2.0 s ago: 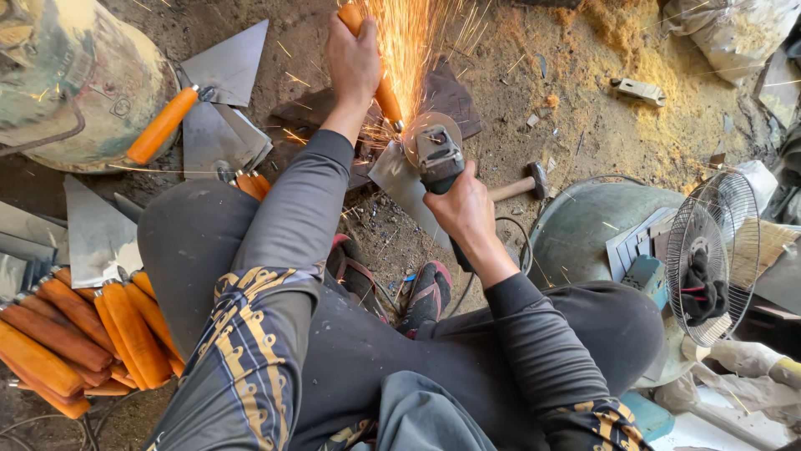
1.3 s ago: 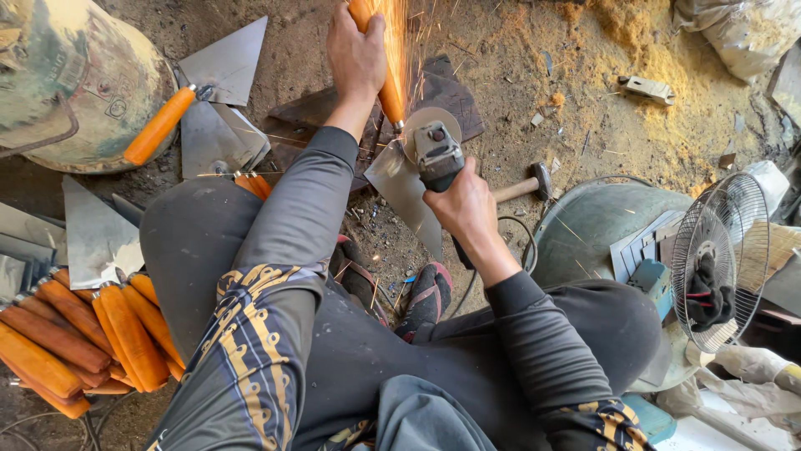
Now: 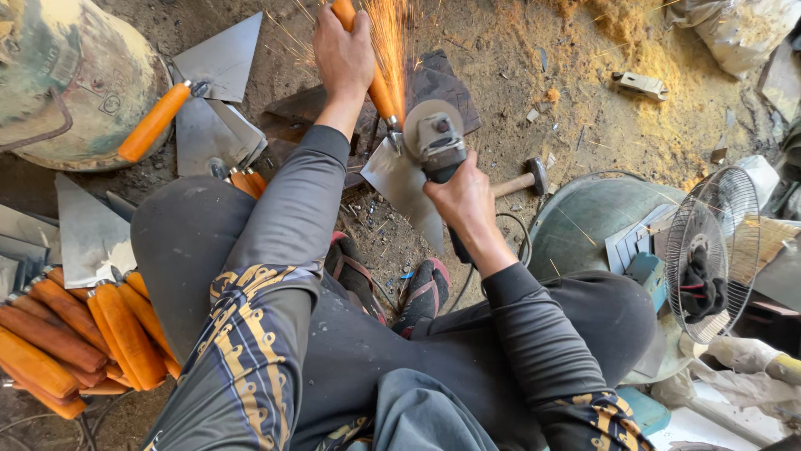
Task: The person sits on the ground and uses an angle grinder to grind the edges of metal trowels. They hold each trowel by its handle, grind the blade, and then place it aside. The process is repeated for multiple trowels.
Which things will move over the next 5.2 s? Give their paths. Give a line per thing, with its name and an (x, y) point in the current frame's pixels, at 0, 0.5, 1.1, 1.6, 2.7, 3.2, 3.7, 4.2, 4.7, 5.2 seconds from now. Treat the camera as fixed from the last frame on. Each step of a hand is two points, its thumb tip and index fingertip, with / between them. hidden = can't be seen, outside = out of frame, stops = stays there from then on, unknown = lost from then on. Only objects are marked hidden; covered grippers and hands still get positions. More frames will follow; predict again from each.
angle grinder: (444, 163) (449, 166) (446, 167) (442, 157) (436, 162) (436, 163) (435, 165) (436, 170) (443, 165) (501, 180)
orange-handled metal trowel: (392, 124) (389, 122) (390, 122) (390, 124) (388, 125) (389, 123) (389, 121) (387, 123) (384, 129) (383, 161)
left hand: (361, 16)/(343, 14) (355, 16)/(338, 19) (354, 14)/(337, 19) (353, 19)/(336, 22) (357, 15)/(338, 14) (355, 16)/(340, 22) (355, 16)/(336, 17) (348, 16)/(334, 20) (329, 30)/(313, 32) (335, 143)/(304, 160)
right hand: (429, 187)/(458, 166) (430, 191)/(463, 171) (430, 193)/(461, 174) (426, 182)/(457, 162) (421, 179)/(451, 157) (422, 185)/(454, 160) (423, 184)/(455, 162) (422, 192)/(455, 168) (430, 184)/(461, 163) (478, 165)/(491, 152)

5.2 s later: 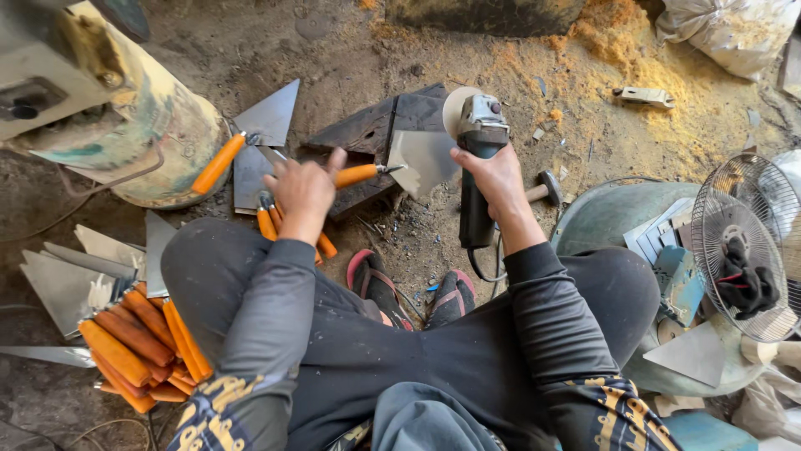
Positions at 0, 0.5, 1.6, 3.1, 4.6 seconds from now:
angle grinder: (478, 169) (464, 182) (423, 165) (463, 193) (480, 182)
orange-handled metal trowel: (380, 169) (390, 182) (390, 185) (84, 330) (124, 294)
left hand: (337, 155)/(315, 175) (409, 218)/(393, 219) (401, 224)/(383, 215) (134, 334)/(115, 344) (204, 186)/(168, 179)
right hand: (455, 157)/(467, 147) (460, 159)/(464, 159) (417, 186)/(450, 162) (466, 180)/(457, 180) (499, 156)/(476, 165)

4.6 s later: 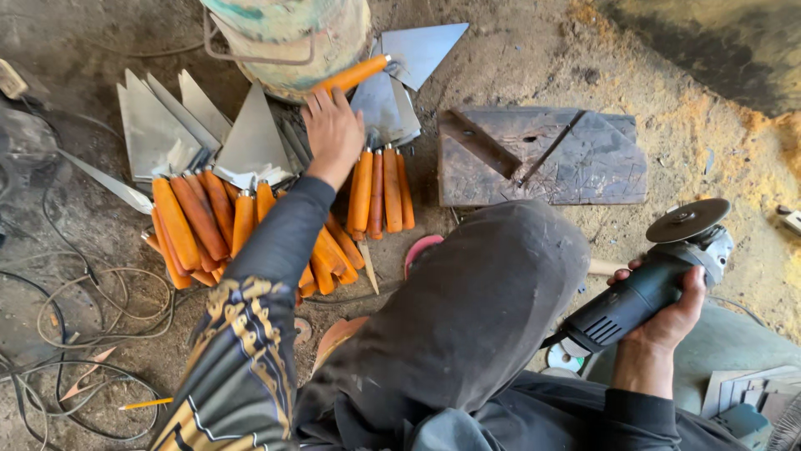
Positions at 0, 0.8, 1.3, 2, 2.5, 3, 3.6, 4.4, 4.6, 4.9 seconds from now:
angle grinder: (648, 283) (688, 309) (699, 313) (624, 293) (648, 295) (616, 293) (583, 262) (581, 257) (590, 243) (583, 248)
orange-handled metal trowel: (388, 59) (419, 40) (517, 166) (508, 209) (509, 210) (511, 212) (516, 221) stops
left hand: (360, 114)/(334, 89) (427, 93)/(408, 69) (543, 252)/(528, 223) (531, 275)/(517, 255) (530, 274)/(517, 252) (531, 275)/(513, 240) (538, 277)/(522, 259) stops
right hand: (698, 276)/(654, 262) (739, 312)/(697, 275) (800, 315)/(708, 272) (627, 283)/(650, 260) (683, 279)/(663, 261) (635, 270)/(650, 256) (557, 272)/(623, 242) (553, 268)/(618, 246) (567, 250)/(630, 231) (565, 259)/(628, 239)

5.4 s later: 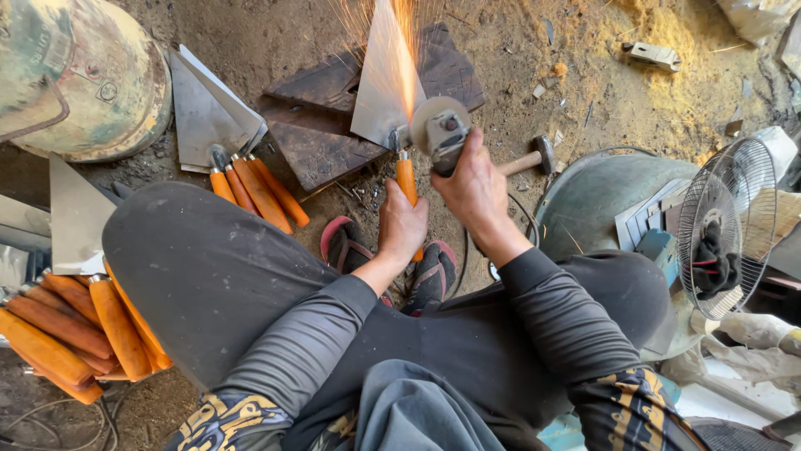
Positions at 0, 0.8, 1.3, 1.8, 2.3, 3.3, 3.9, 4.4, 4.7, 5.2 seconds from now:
angle grinder: (451, 153) (441, 167) (440, 160) (435, 153) (437, 149) (436, 150) (435, 153) (453, 147) (441, 164) (457, 161)
right hand: (433, 176)/(473, 132) (427, 189)/(472, 135) (424, 180)/(468, 131) (423, 174)/(466, 126) (421, 171)/(464, 122) (427, 168)/(470, 114) (429, 172)/(470, 119) (439, 169)/(478, 128) (432, 183)/(472, 141) (438, 178)/(480, 142)

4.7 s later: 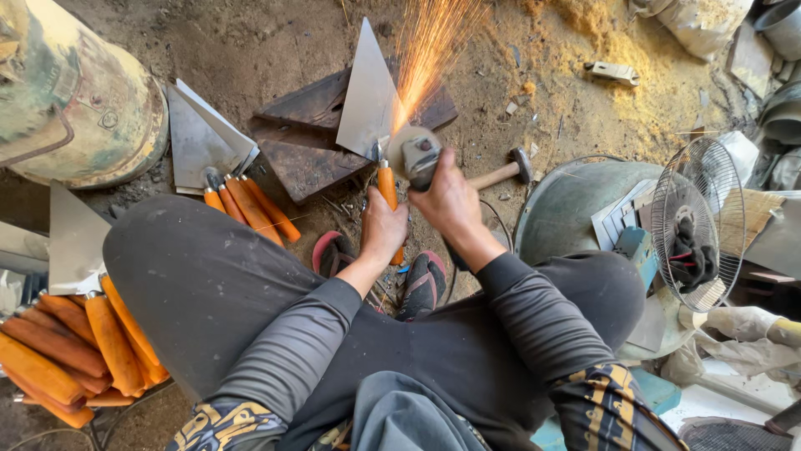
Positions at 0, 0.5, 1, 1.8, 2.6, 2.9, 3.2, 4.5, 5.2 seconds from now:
angle grinder: (424, 170) (440, 167) (417, 150) (443, 148) (504, 174) (440, 160) (420, 152) (405, 126) (414, 116)
orange-handled metal trowel: (383, 163) (381, 162) (384, 159) (384, 162) (310, 128) (349, 111) (365, 110) (374, 108) (373, 109)
left hand: (402, 199)/(378, 184) (401, 201)/(386, 194) (398, 202)/(379, 188) (401, 206)/(379, 197) (201, 13)/(207, 14) (289, 4)/(292, 18) (305, 11)/(303, 27) (339, 4)/(331, 17) (334, 8)/(328, 23)
right hand: (417, 189)/(452, 148) (422, 184)/(460, 149) (410, 169)/(444, 120) (426, 168)/(465, 131) (505, 144)/(520, 128) (420, 177)/(469, 145) (406, 174)/(456, 114) (395, 152)/(432, 91) (402, 144)/(440, 85)

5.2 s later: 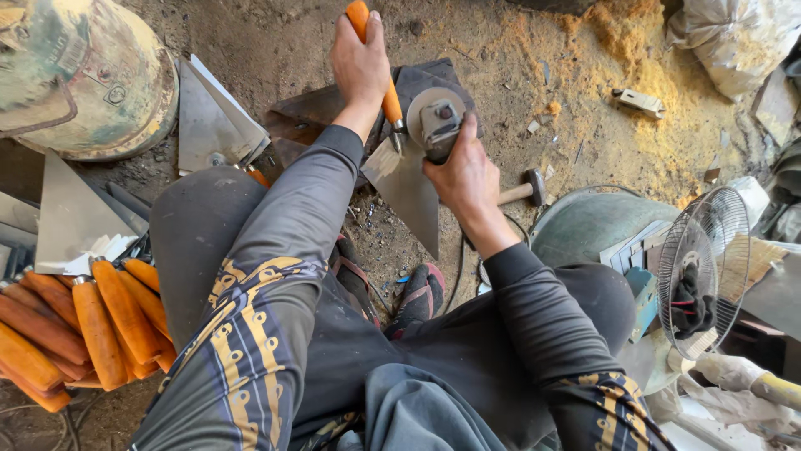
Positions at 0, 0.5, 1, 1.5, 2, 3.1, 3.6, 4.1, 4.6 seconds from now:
angle grinder: (442, 140) (435, 149) (441, 147) (444, 153) (436, 171) (430, 155) (430, 153) (430, 155) (425, 148)
right hand: (426, 168)/(474, 113) (417, 169)/(465, 117) (423, 174)/(469, 123) (427, 177)/(471, 130) (425, 188)/(470, 135) (415, 177)/(460, 127) (412, 171)/(458, 125) (412, 173)/(457, 130) (406, 166)/(454, 119)

